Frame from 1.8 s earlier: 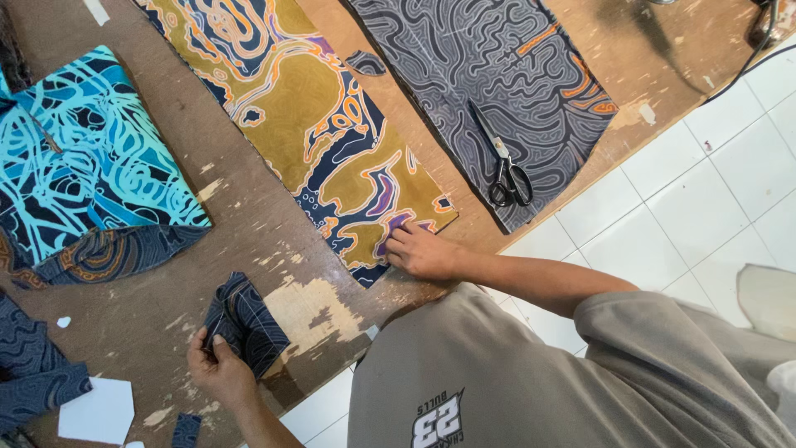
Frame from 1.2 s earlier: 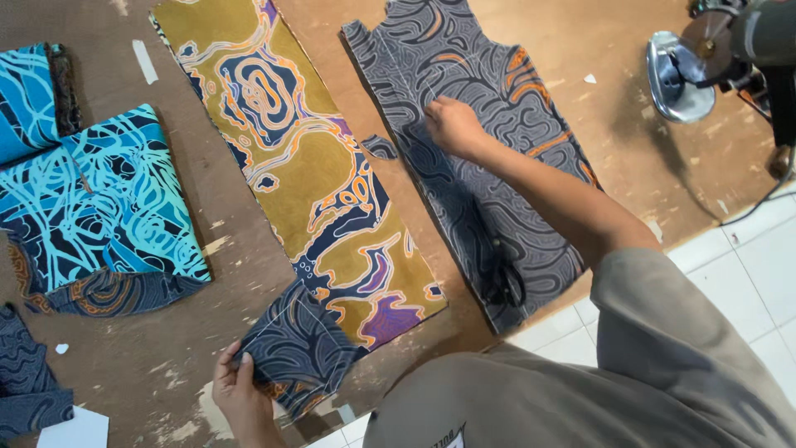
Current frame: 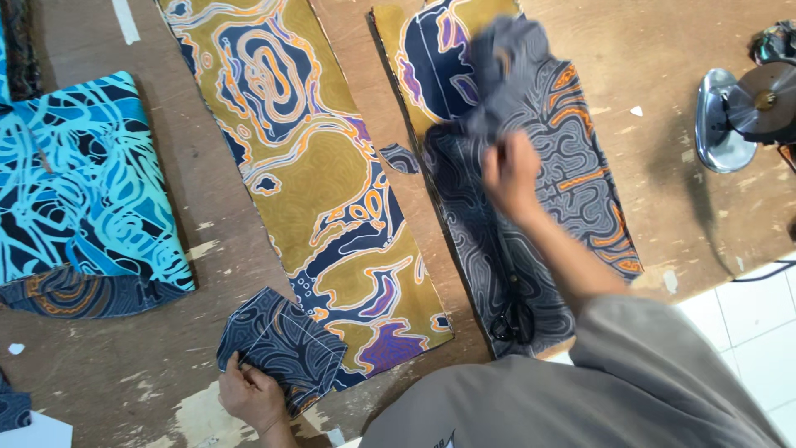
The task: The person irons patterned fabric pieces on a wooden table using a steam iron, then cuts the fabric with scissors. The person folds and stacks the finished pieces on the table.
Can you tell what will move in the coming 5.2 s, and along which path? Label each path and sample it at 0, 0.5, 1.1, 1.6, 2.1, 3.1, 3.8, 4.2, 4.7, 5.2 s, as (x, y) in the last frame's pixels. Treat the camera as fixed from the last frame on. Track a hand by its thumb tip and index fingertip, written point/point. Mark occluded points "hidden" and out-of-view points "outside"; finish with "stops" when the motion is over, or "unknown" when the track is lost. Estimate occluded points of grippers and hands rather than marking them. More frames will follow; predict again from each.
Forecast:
small dark patterned pocket piece: (281, 348) (282, 342) (282, 348) (274, 369) (318, 427) (392, 362) (379, 393) (374, 392) (369, 306) (364, 293)
large grey patterned shirt panel: (535, 199) (535, 226) (524, 224) stops
left hand: (247, 367)/(238, 354) (248, 362)/(238, 351) (249, 372)/(236, 362) (240, 393)/(236, 386) outside (360, 380)/(356, 350) (358, 406)/(359, 385) (349, 409)/(353, 390) (333, 312)/(329, 284) (334, 309)/(330, 281)
right hand: (492, 147)/(499, 147) (491, 273)/(498, 267) (447, 327)/(450, 318) (436, 339)/(433, 331) (383, 409)/(361, 388) (412, 353)/(399, 311) (425, 390)/(404, 371) (438, 388)/(400, 379) (390, 286)/(382, 261) (410, 295)/(396, 274)

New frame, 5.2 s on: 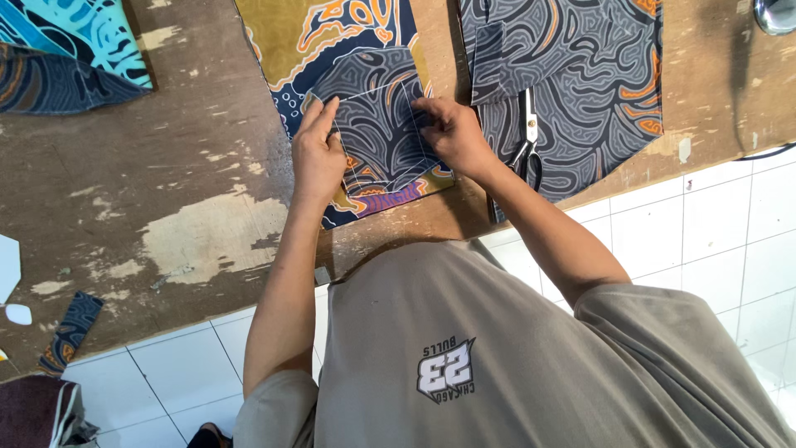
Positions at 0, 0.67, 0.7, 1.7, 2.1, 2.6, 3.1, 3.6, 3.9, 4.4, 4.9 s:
small dark patterned pocket piece: (373, 122) (376, 126) (377, 126) (386, 118) (388, 125) (390, 130) (389, 125) (386, 126) (386, 128) (368, 130) (379, 137)
left hand: (335, 136)/(334, 97) (340, 136)/(342, 94) (340, 136)/(342, 95) (347, 137)/(348, 83) (349, 140)/(352, 82) (348, 140)/(360, 95) (351, 141)/(341, 72) (346, 124)/(333, 82) (344, 127)/(331, 83) (345, 131)/(334, 83) (350, 131)/(332, 86)
right hand: (426, 134)/(414, 104) (431, 136)/(421, 110) (430, 137)/(421, 110) (441, 134)/(430, 100) (433, 96)/(413, 66) (419, 94)/(418, 77) (429, 83)/(416, 42) (422, 85)/(426, 30) (420, 88)/(424, 38) (381, 150)/(381, 99) (365, 147)/(371, 88)

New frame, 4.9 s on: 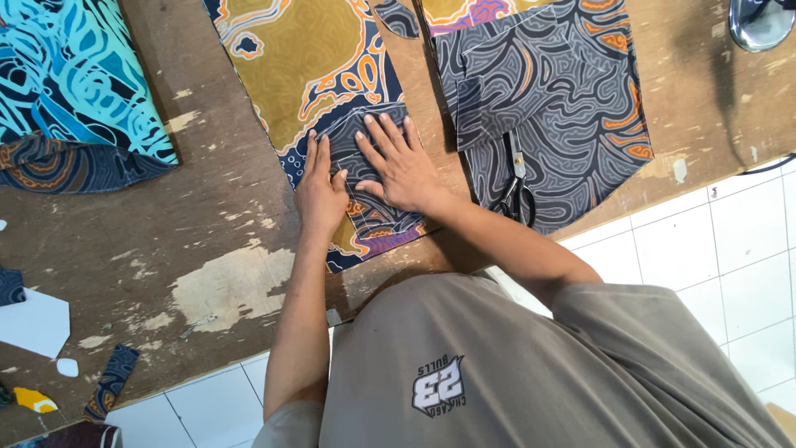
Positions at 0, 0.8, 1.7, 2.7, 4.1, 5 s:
small dark patterned pocket piece: (371, 177) (359, 181) (275, 237) stops
black-handled scissors: (517, 178) (517, 178) (510, 175) (418, 34) (384, 94) (384, 94)
electric rotary fabric cutter: (762, 21) (762, 21) (762, 21) (762, 21) (762, 21) (497, 214)
left hand: (343, 174)/(324, 137) (333, 223)/(307, 200) (322, 237)/(305, 228) (300, 236)/(289, 241) (240, 281)/(231, 288) (235, 315)/(219, 312)
right hand: (357, 188)/(359, 136) (356, 184)/(364, 130) (509, 183)/(518, 162) (420, 61)/(425, 37) outside (524, 258)/(525, 245)

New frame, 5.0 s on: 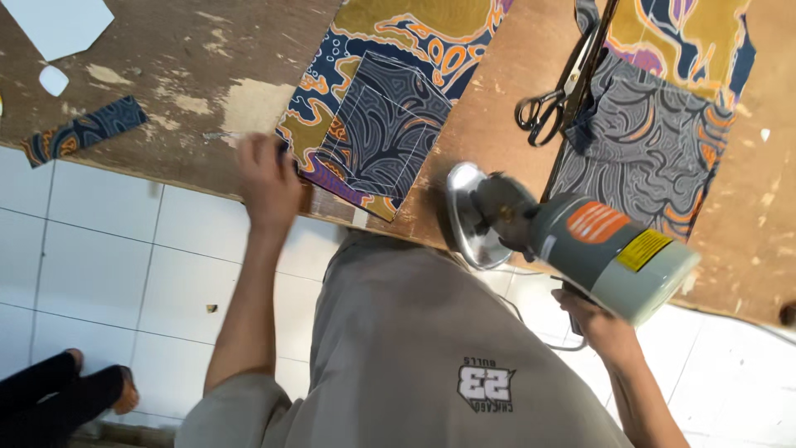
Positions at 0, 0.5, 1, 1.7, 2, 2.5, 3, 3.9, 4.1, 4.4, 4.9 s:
electric rotary fabric cutter: (578, 243) (549, 224) (546, 226) (519, 207) (512, 204) (498, 206) (466, 193) (359, 182) (467, 193) (513, 211) (491, 245)
purple and mustard fabric offcut: hidden hidden hidden hidden hidden hidden hidden (316, 235) (264, 206) (191, 158) (13, 43)
left hand: (287, 156)/(281, 141) (379, 216)/(366, 206) (365, 217)/(361, 206) (382, 219)/(376, 204) (380, 218)/(376, 205) (381, 218)/(378, 215) (385, 222)/(380, 214) (306, 254)/(311, 242) (244, 221)/(247, 215) (79, 122)/(3, 96) (292, 182)/(295, 162)
right hand: (559, 291)/(565, 282) (568, 270)/(563, 258) (578, 267)/(562, 241) (556, 243)/(535, 228) (551, 237)/(528, 228) (538, 240)/(514, 230) (512, 231)/(483, 217) (430, 223)/(412, 204) (524, 241)/(496, 221) (540, 253)/(529, 242) (511, 293)/(505, 280)

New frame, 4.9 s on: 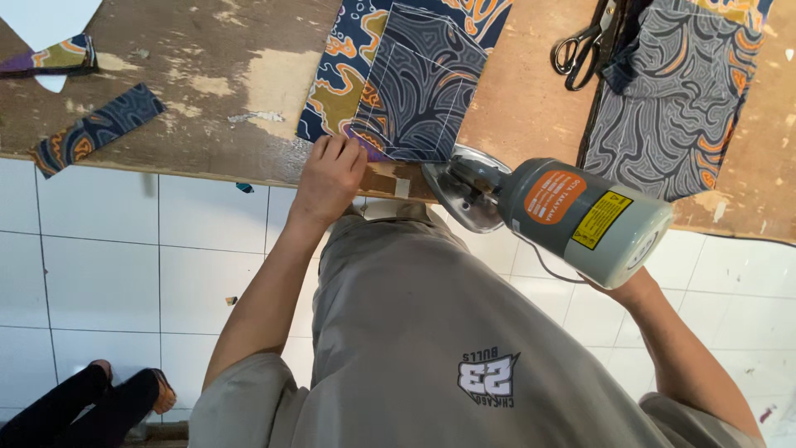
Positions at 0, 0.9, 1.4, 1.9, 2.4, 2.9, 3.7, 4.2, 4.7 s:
electric rotary fabric cutter: (562, 212) (503, 193) (499, 191) (493, 187) (475, 173) (420, 130) (421, 116) (415, 104) (514, 216)
long mustard patterned fabric strip: (373, 37) (373, 37) (373, 37) (373, 37) (373, 37) (373, 37) outside outside outside
purple and navy fabric offcut: hidden hidden hidden hidden hidden hidden (368, 160) (357, 173) (120, 103)
left hand: (357, 169)/(360, 149) (361, 173)/(368, 148) (359, 172)/(368, 150) (367, 171)/(370, 150) (367, 173)/(371, 151) (366, 172)/(368, 150) (340, 160)/(327, 149) (333, 169)/(338, 156) (225, 136)/(182, 77)
right hand: (574, 255)/(567, 243) (501, 230)/(491, 196) (503, 240)/(493, 210) (500, 236)/(490, 211) (484, 226)/(474, 203) (448, 186)/(425, 164) (428, 174)/(422, 149) (437, 164)/(430, 144) (526, 246)/(523, 226)

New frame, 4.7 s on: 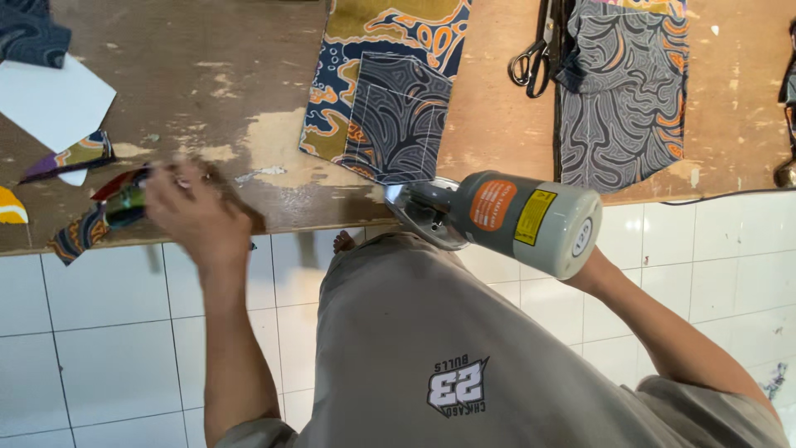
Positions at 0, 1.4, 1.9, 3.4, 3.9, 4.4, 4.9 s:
small dark patterned pocket piece: (397, 118) (387, 167) (367, 162) (361, 167) stops
electric rotary fabric cutter: (504, 217) (542, 152) (534, 144) (493, 99) (496, 96) (511, 88) (509, 84)
long mustard patterned fabric strip: (396, 31) (424, 60) (405, 47) (390, 8) stops
left hand: (225, 204)/(179, 162) (403, 199)/(392, 185) (423, 150)/(407, 132) (425, 149)/(408, 125) (405, 135)/(378, 116) stops
right hand: (522, 242)/(514, 225) (560, 193)/(545, 171) (556, 190)/(538, 174) (517, 153)/(498, 142) (517, 149)/(501, 139) (544, 141)/(521, 128) (539, 126)/(519, 117)

